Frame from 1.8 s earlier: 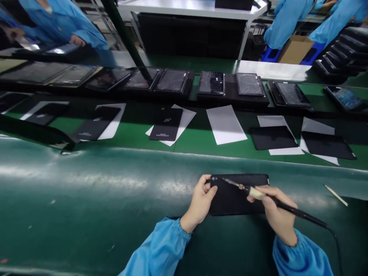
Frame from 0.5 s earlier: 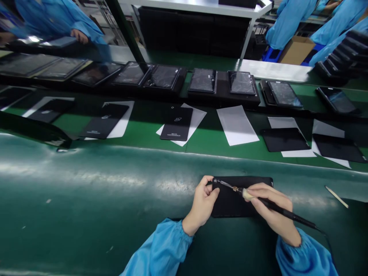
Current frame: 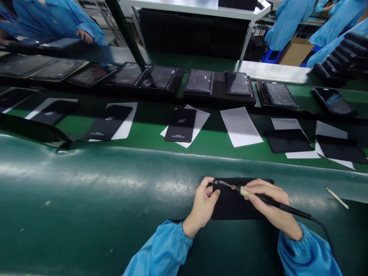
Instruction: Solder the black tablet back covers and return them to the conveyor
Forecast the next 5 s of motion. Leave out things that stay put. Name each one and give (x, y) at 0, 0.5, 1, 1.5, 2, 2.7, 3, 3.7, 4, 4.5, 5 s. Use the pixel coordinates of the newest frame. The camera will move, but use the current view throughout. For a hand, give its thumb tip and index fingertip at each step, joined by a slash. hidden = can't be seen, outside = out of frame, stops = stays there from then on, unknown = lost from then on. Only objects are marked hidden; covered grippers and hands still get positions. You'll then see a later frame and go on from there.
soldering iron: (262, 199) (262, 201) (266, 208) (261, 210) (259, 210) (344, 191) (350, 194) (337, 193) (330, 191) (323, 190) (315, 188)
black tablet back cover: (242, 199) (243, 198) (245, 194) (246, 194) (247, 194) (277, 149) (293, 145) stops
black tablet back cover: (181, 125) (181, 125) (181, 125) (181, 125) (181, 125) (181, 125) (181, 125) (233, 116) (222, 161) (233, 186) (256, 194)
left hand: (223, 189)/(217, 185) (225, 189)/(219, 184) (225, 188)/(217, 183) (226, 188)/(218, 183) (226, 187)/(218, 183) (248, 142)/(242, 138) (244, 132)/(238, 120) (223, 126)/(209, 113) (194, 154)/(200, 149) (211, 176)/(199, 164) (225, 188)/(220, 179)
right hand: (248, 195)/(244, 195) (249, 197)/(245, 196) (254, 200)/(252, 198) (250, 202)/(247, 199) (250, 202)/(246, 200) (345, 183)/(330, 181) (353, 186)/(338, 184) (335, 182)/(323, 180) (329, 182)/(320, 181) (321, 182)/(315, 182) (315, 181)/(306, 179)

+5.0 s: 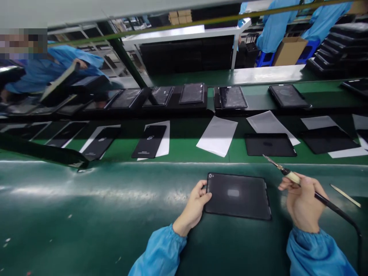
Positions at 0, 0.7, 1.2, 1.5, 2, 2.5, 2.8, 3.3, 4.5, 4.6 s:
soldering iron: (305, 186) (255, 209) (248, 207) (247, 206) (251, 200) (252, 198) (251, 200) (254, 204) (263, 209) (281, 195)
black tablet back cover: (237, 195) (244, 200) (241, 201) (241, 200) (242, 201) (242, 201) (242, 202) (239, 198) (236, 195) (236, 193)
right hand: (303, 179)/(296, 177) (245, 208)/(240, 204) (238, 205)/(233, 204) (238, 204)/(233, 202) (240, 198)/(234, 197) (240, 196)/(235, 195) (240, 198)/(235, 198) (243, 202)/(239, 197) (252, 199)/(249, 193) (271, 187)/(269, 182)

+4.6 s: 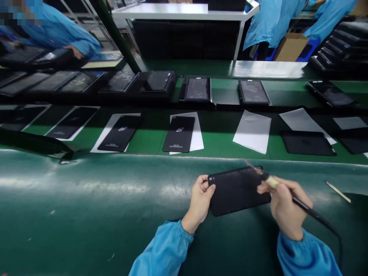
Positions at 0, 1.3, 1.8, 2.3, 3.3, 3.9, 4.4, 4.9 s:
soldering iron: (286, 193) (331, 185) hidden hidden (304, 174) (260, 207) (253, 204) (259, 201)
black tablet back cover: (239, 190) (271, 135) stops
black tablet back cover: (179, 133) (188, 130) (173, 168) (185, 199) hidden (239, 195) stops
left hand: (219, 185)/(212, 181) (200, 135)/(182, 120) (162, 166)/(167, 155) (169, 180)/(168, 172) unknown
right hand: (276, 185)/(273, 180) (328, 178)/(323, 177) unknown

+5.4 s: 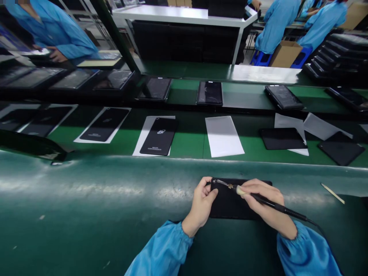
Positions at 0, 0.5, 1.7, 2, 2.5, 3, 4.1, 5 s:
soldering iron: (258, 198) (257, 202) (252, 210) (251, 214) (330, 179) (348, 183) (324, 184) (294, 179)
black tablet back cover: (240, 199) (242, 199) (242, 193) (244, 193) (266, 179) (282, 137) stops
black tablet back cover: (159, 136) (159, 136) (159, 136) (159, 136) (159, 136) (159, 136) (191, 159) (253, 197)
left hand: (222, 189)/(216, 184) (222, 189)/(216, 183) (220, 188)/(212, 182) (221, 188)/(213, 182) (227, 172)/(218, 166) (227, 131)/(219, 122) (168, 161)/(176, 153) (232, 184)/(226, 178)
right hand: (244, 195)/(239, 193) (244, 196)/(239, 195) (240, 204)/(237, 198) (239, 205)/(236, 200) (328, 171)/(318, 169) (351, 175)/(336, 174) (323, 177)/(314, 177) (294, 176)/(281, 173)

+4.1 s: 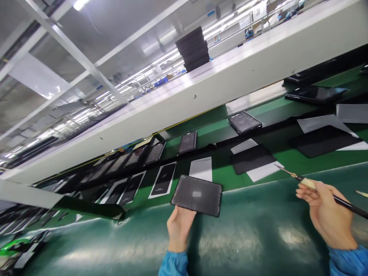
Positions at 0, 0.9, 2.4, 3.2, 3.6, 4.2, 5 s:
soldering iron: (322, 192) (284, 193) (256, 224) (254, 222) (251, 223) (258, 232) (251, 246)
black tablet back cover: (197, 195) (263, 226) (261, 227) (259, 229) (258, 229) (256, 223) (255, 223)
left hand: (177, 202)/(184, 194) (230, 212)/(229, 207) (228, 216)/(224, 211) stops
right hand: (314, 184)/(312, 185) (280, 191)/(273, 190) (247, 223)/(240, 221) (243, 220)/(238, 218) (241, 220)/(235, 218) (249, 226)/(243, 223) (244, 237)/(239, 233)

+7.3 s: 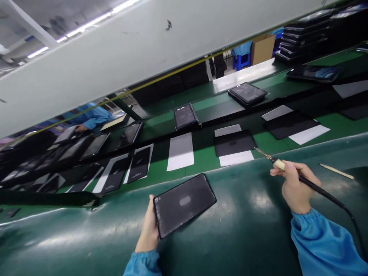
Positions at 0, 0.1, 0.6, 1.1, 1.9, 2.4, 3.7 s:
soldering iron: (290, 172) (288, 172) (266, 178) (237, 204) (238, 202) (237, 196) (238, 211)
black tablet back cover: (185, 204) (187, 205) (229, 195) (217, 200) (217, 201) (218, 201) (219, 197)
left hand: (158, 193)/(170, 193) (156, 200)/(166, 201) (214, 191)/(213, 185) (211, 196)/(208, 192) stops
right hand: (287, 163)/(284, 163) (285, 164)/(281, 163) (256, 174)/(255, 168) (228, 204)/(224, 203) (229, 202)/(224, 201) (226, 196)/(222, 196) (229, 204)/(225, 202)

